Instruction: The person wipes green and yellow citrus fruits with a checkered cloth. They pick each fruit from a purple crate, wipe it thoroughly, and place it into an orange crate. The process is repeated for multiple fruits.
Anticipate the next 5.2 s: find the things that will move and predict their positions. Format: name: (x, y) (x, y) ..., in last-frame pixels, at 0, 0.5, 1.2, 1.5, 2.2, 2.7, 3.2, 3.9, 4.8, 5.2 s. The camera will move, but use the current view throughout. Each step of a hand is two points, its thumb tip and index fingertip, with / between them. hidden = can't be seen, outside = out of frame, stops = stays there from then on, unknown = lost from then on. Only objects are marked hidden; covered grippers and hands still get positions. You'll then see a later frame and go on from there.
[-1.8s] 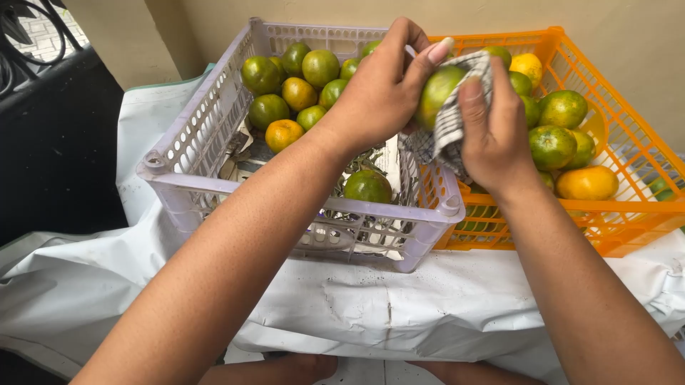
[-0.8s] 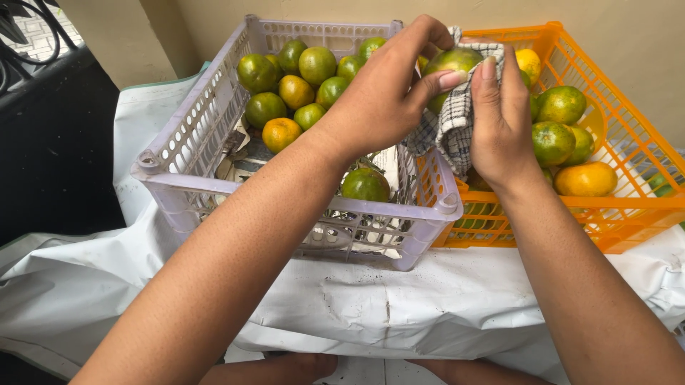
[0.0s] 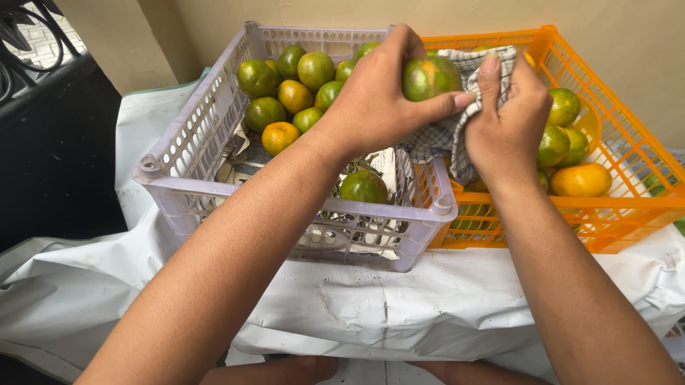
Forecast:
checkered cloth: (455, 123) (444, 89) (426, 136) (426, 136) (446, 140) (416, 122) stops
green citrus fruit: hidden (395, 24) (438, 72) hidden (480, 88) (475, 106) stops
green citrus fruit with a yellow patch: (363, 189) (363, 189) (363, 189) (363, 189) (363, 189) (363, 189) (363, 189) (365, 192) (347, 168) (335, 128)
left hand: (469, 101)/(418, 63) (429, 14)/outside (431, 43)/(421, 65) (436, 51)/(431, 41) (452, 139)/(445, 104) (408, 112)/(390, 106) (389, 94)/(379, 84) (329, 143)/(326, 144) (340, 150)/(332, 143) (366, 126)/(347, 128)
right hand: (493, 55)/(484, 84) (440, 81)/(431, 65) (428, 96)/(442, 44) (470, 70)/(488, 30) (469, 104)/(501, 63) (480, 107)/(479, 104) (464, 88)/(462, 85) (346, 187)/(342, 147) (354, 191)/(345, 148) (332, 159)/(340, 99)

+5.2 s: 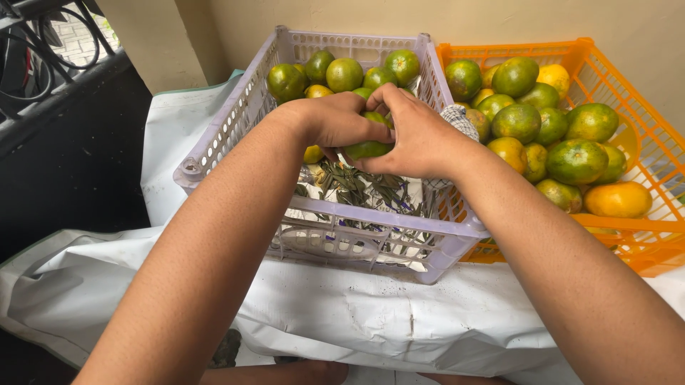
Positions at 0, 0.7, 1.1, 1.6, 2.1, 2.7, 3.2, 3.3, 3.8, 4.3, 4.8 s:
checkered cloth: (458, 122) (426, 134) (548, 116) (520, 130) (483, 105) (470, 138) (485, 128) (475, 127) (504, 137) (514, 116) (502, 128)
green citrus fruit with a yellow patch: (367, 136) (364, 132) (411, 77) (489, 85) (457, 66) (467, 83) (469, 74) (463, 73) (477, 110) (479, 89) (478, 91)
left hand: (397, 134)/(375, 134) (379, 122)/(358, 110) (440, 69)/(407, 63) (515, 72)/(474, 79) (489, 51)/(450, 59) (492, 70)/(463, 95) (496, 64)/(463, 65) (485, 60)/(453, 63) (492, 104)/(489, 84) (496, 73)/(475, 71) (493, 73)/(475, 74)
right hand: (360, 166)/(371, 106) (445, 138)/(449, 142) (562, 62)/(593, 33) (531, 97)/(520, 63) (498, 60)/(498, 29) (488, 92)/(469, 75) (504, 77)/(493, 57) (481, 88)/(480, 54) (530, 77)/(491, 76) (519, 76)/(500, 68) (513, 80)/(483, 80)

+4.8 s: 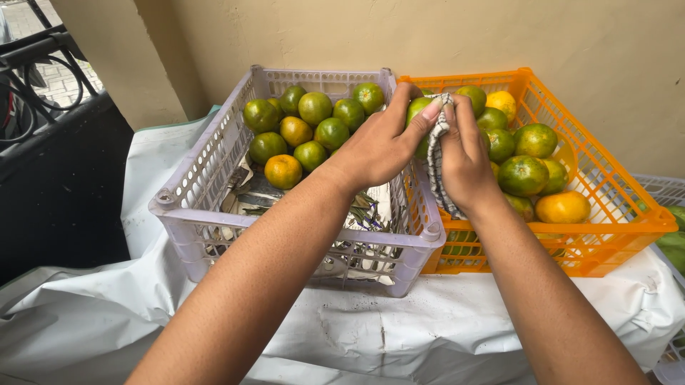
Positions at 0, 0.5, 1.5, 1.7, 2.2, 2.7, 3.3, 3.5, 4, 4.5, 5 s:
checkered cloth: (438, 152) (436, 148) (451, 160) (451, 158) (432, 150) (435, 152) (436, 145) (445, 152) (441, 151) (435, 151) (451, 158)
green citrus fruit with a yellow patch: (425, 120) (424, 105) (438, 119) (441, 109) (425, 105) (425, 103) (422, 112) (430, 125) (430, 118) (429, 123) (442, 112)
left hand: (434, 105)/(424, 105) (435, 106)/(413, 91) (450, 155)/(404, 81) (449, 138)/(398, 84) (425, 93)/(390, 83) (440, 106)/(407, 92) (442, 119)/(419, 94) (443, 114)/(432, 109) (433, 107)/(422, 109) (433, 96)/(410, 114) (446, 128)/(438, 90)
right hand: (453, 110)/(432, 110) (447, 106)/(443, 90) (487, 99)/(462, 120) (492, 94)/(474, 119) (448, 105)/(440, 91) (452, 103)/(449, 92) (455, 106)/(437, 83) (468, 104)/(456, 89) (469, 101)/(453, 120) (460, 104)/(444, 120) (478, 98)/(456, 97)

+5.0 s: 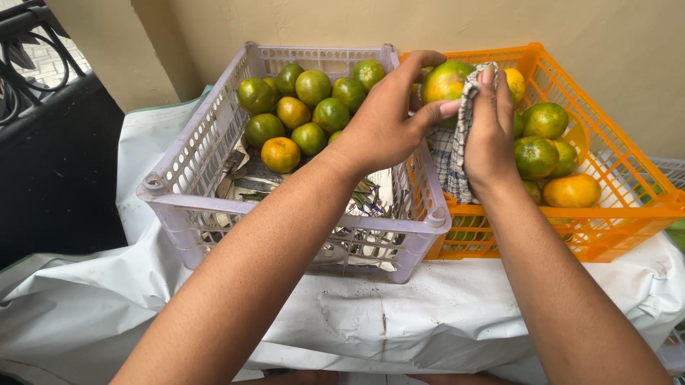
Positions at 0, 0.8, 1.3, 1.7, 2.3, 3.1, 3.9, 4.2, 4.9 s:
checkered cloth: (458, 139) (456, 136) (452, 139) (441, 133) (456, 142) (453, 141) (439, 133) (430, 138) (435, 121)
green citrus fruit with a yellow patch: (449, 89) (445, 97) (442, 96) (435, 96) (448, 96) (448, 98) (444, 88) (439, 96) (435, 80)
left hand: (454, 106)/(446, 64) (456, 92)/(443, 64) (452, 90)/(425, 79) (440, 70)/(432, 85) (459, 116)/(451, 67) (441, 90)/(445, 71) (445, 76)/(432, 88) (435, 64)/(410, 93) (431, 60)/(427, 76)
right hand: (490, 72)/(465, 73) (493, 75)/(463, 90) (492, 76)/(462, 91) (464, 83)/(452, 78) (491, 73)/(475, 60) (489, 78)/(466, 68) (465, 83)/(456, 72) (443, 95)/(450, 67) (441, 101)/(451, 62)

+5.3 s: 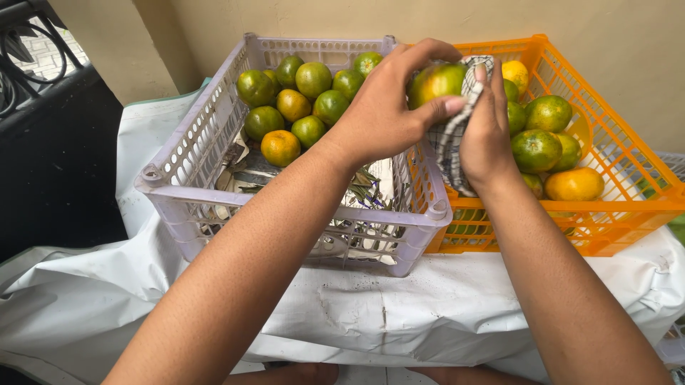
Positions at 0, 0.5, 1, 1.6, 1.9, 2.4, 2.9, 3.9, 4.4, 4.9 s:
checkered cloth: (454, 130) (452, 114) (453, 127) (438, 126) (464, 128) (443, 127) (439, 122) (442, 123) (454, 120) (452, 124)
green citrus fruit with a yellow patch: (439, 90) (457, 63) (451, 79) (442, 82) (447, 88) (440, 91) (450, 75) (450, 78) (448, 80) (441, 92)
left hand: (460, 102)/(460, 63) (450, 67)/(430, 84) (443, 97)/(456, 52) (431, 56)/(430, 79) (462, 104)/(443, 58) (440, 54)/(429, 73) (443, 57)/(424, 73) (434, 55)/(432, 70) (454, 72)/(439, 65) (459, 76)/(434, 78)
right hand: (486, 71)/(494, 53) (477, 73)/(487, 43) (486, 67)/(501, 54) (467, 77)/(452, 66) (506, 65)/(464, 80) (470, 71)/(455, 83) (461, 76)/(452, 59) (464, 79)/(461, 57) (480, 66)/(463, 48) (486, 71)/(451, 61)

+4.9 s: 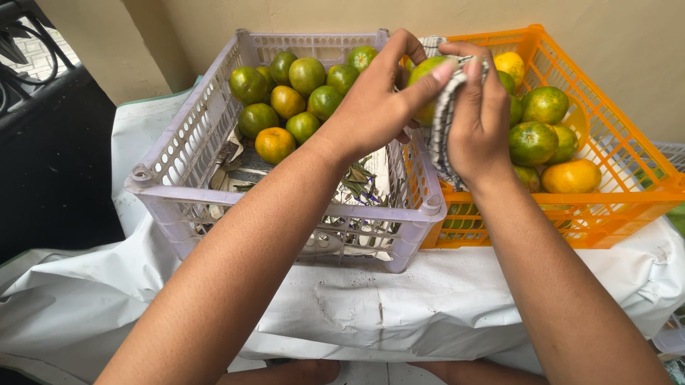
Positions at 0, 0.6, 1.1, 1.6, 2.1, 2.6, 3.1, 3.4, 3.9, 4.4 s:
checkered cloth: (444, 118) (431, 117) (455, 114) (439, 117) (432, 115) (429, 112) (441, 106) (437, 107) stops
green citrus fruit with a yellow patch: (432, 86) (445, 66) (439, 76) (437, 68) (432, 79) (442, 66) (429, 72) (439, 70) (432, 76) (431, 72)
left hand: (450, 68)/(425, 71) (430, 50)/(415, 63) (455, 78)/(433, 60) (442, 55)/(430, 52) (425, 48)/(429, 64) (439, 56)/(430, 61) (444, 89)/(434, 41) (437, 48)/(424, 68) (441, 74)/(449, 48) (437, 52)/(409, 47)
right hand: (478, 63)/(443, 53) (448, 72)/(452, 45) (501, 53)/(458, 44) (468, 62)/(455, 51) (450, 73)/(441, 36) (440, 85)/(456, 29) (461, 71)/(453, 43) (467, 85)/(456, 30) (458, 74)/(461, 30) (465, 68)/(447, 42)

